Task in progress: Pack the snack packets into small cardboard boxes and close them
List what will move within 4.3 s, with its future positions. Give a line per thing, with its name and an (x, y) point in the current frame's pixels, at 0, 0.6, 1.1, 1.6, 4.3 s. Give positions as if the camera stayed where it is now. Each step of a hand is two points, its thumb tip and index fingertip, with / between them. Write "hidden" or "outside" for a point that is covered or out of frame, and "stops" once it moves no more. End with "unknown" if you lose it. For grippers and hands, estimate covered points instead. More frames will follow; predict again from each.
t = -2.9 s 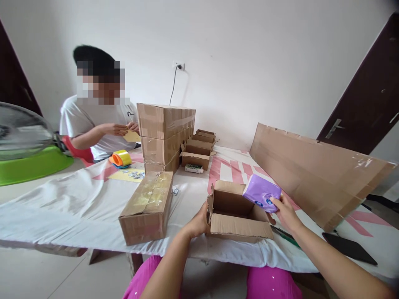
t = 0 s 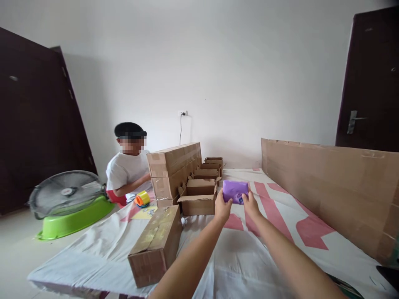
purple packet: (235, 192) (207, 232) (197, 210) stops
small crumpled white scrap: (183, 221) (183, 221) (183, 221) (183, 221) (167, 211)
left hand: (229, 200)/(224, 188) (214, 248)/(210, 235) (203, 224)/(196, 216) (210, 234)/(206, 228) (169, 201)/(169, 203)
right hand: (243, 194)/(243, 187) (225, 250)/(220, 239) (226, 247)/(221, 242) (227, 248)/(223, 247) unknown

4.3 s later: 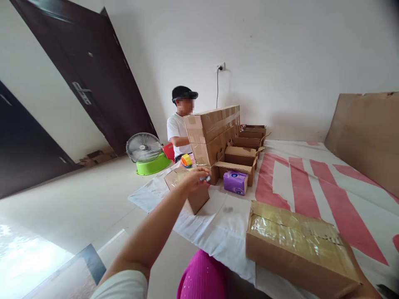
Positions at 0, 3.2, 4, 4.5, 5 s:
small cardboard box with wide yellowish tape: hidden (292, 244) (284, 242) (278, 239) (273, 245)
green utility knife: outside outside outside outside (264, 207)
left hand: (207, 169)/(207, 170) (239, 191)/(234, 195) (250, 222)/(249, 227) (252, 220)/(252, 226) (248, 220)/(250, 226)

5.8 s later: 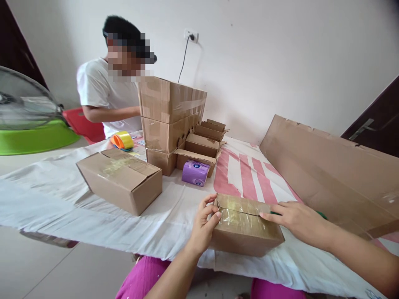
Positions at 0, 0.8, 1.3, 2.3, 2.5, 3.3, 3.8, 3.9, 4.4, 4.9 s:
small cardboard box with wide yellowish tape: (244, 226) (250, 233) (249, 232) (248, 233) (248, 234) (248, 234) (248, 234) (248, 234) (248, 233) (243, 232)
green utility knife: (277, 214) (289, 245) (302, 264) stops
left hand: (220, 211)/(218, 219) (233, 236)/(225, 246) (227, 225)/(229, 206) (226, 226)/(227, 216) (226, 226)/(227, 216) (227, 226)/(227, 218) (226, 226)/(226, 217) (226, 226)/(226, 217) (226, 225)/(226, 218) (203, 203)/(205, 200)
right hand: (283, 215)/(262, 217) (288, 244)/(275, 235) (268, 209)/(260, 205) (242, 205)/(241, 209) (243, 205)/(241, 210) (236, 213)/(231, 209) (237, 210)/(241, 215) (240, 216)/(247, 213) (254, 213)/(249, 211) (257, 269)/(249, 230)

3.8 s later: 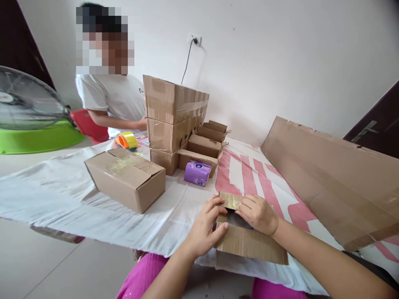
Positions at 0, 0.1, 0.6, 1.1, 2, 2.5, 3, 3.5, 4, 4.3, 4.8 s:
small cardboard box with wide yellowish tape: (249, 233) (249, 232) (249, 231) (244, 230) (244, 231) (248, 226) (247, 228) (249, 230) (247, 231) (244, 225) (235, 206)
pink and white packet: (241, 221) (241, 221) (241, 221) (241, 221) (241, 221) (240, 218) (243, 220) (243, 219) (241, 199) (240, 200) (266, 190)
left hand: (228, 224)/(228, 216) (227, 224)/(228, 216) (227, 223)/(228, 216) (205, 201)/(207, 199) (229, 235)/(228, 211) (228, 234)/(228, 228) (228, 236)/(224, 204) (228, 250)/(217, 192) (231, 244)/(225, 198) (229, 241)/(219, 193) (224, 228)/(207, 186)
right hand: (238, 209)/(242, 213) (241, 215)/(248, 212) (255, 212)/(250, 210) (258, 267)/(250, 228) (263, 262)/(252, 232) (246, 228)/(241, 215) (247, 236)/(241, 219) (245, 234)/(244, 211) (250, 213)/(251, 189) (250, 213)/(246, 193) (280, 203)/(274, 190)

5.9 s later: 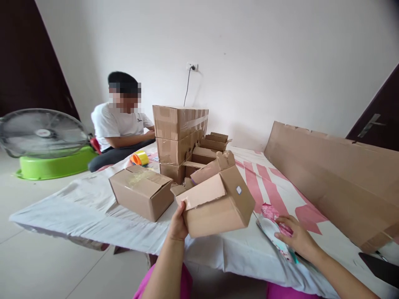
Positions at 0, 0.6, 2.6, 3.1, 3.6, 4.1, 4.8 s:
small cardboard box with wide yellowish tape: (215, 199) (222, 212) hidden hidden (229, 216) (224, 214) (208, 192)
pink and white packet: (276, 231) (267, 230) stops
right hand: (277, 231)/(275, 222) (263, 237)/(263, 229) (321, 222)/(322, 229) outside outside (269, 248)/(267, 231) (222, 207)/(230, 203)

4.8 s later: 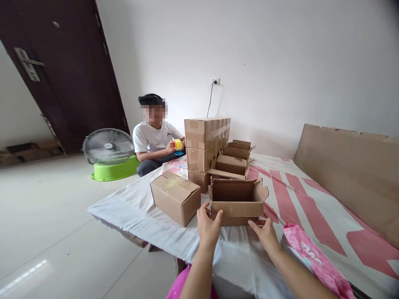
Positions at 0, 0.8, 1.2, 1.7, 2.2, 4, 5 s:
small cardboard box with wide yellowish tape: (237, 202) (227, 198) (229, 193) (231, 184) (231, 180) (235, 177) (235, 177)
pink and white packet: (315, 262) (315, 262) (315, 262) (315, 262) (315, 262) (322, 273) (293, 174)
left hand: (220, 210)/(210, 204) (232, 222)/(225, 215) (230, 212)/(219, 204) (235, 198)/(222, 195) (232, 200)/(224, 192) (300, 261)/(292, 241) (292, 182)/(272, 166)
right hand: (250, 220)/(259, 215) (244, 225)/(243, 217) (245, 224)/(243, 215) (244, 225)/(242, 222) (244, 226)/(242, 223) outside/(344, 293) (304, 183)/(311, 170)

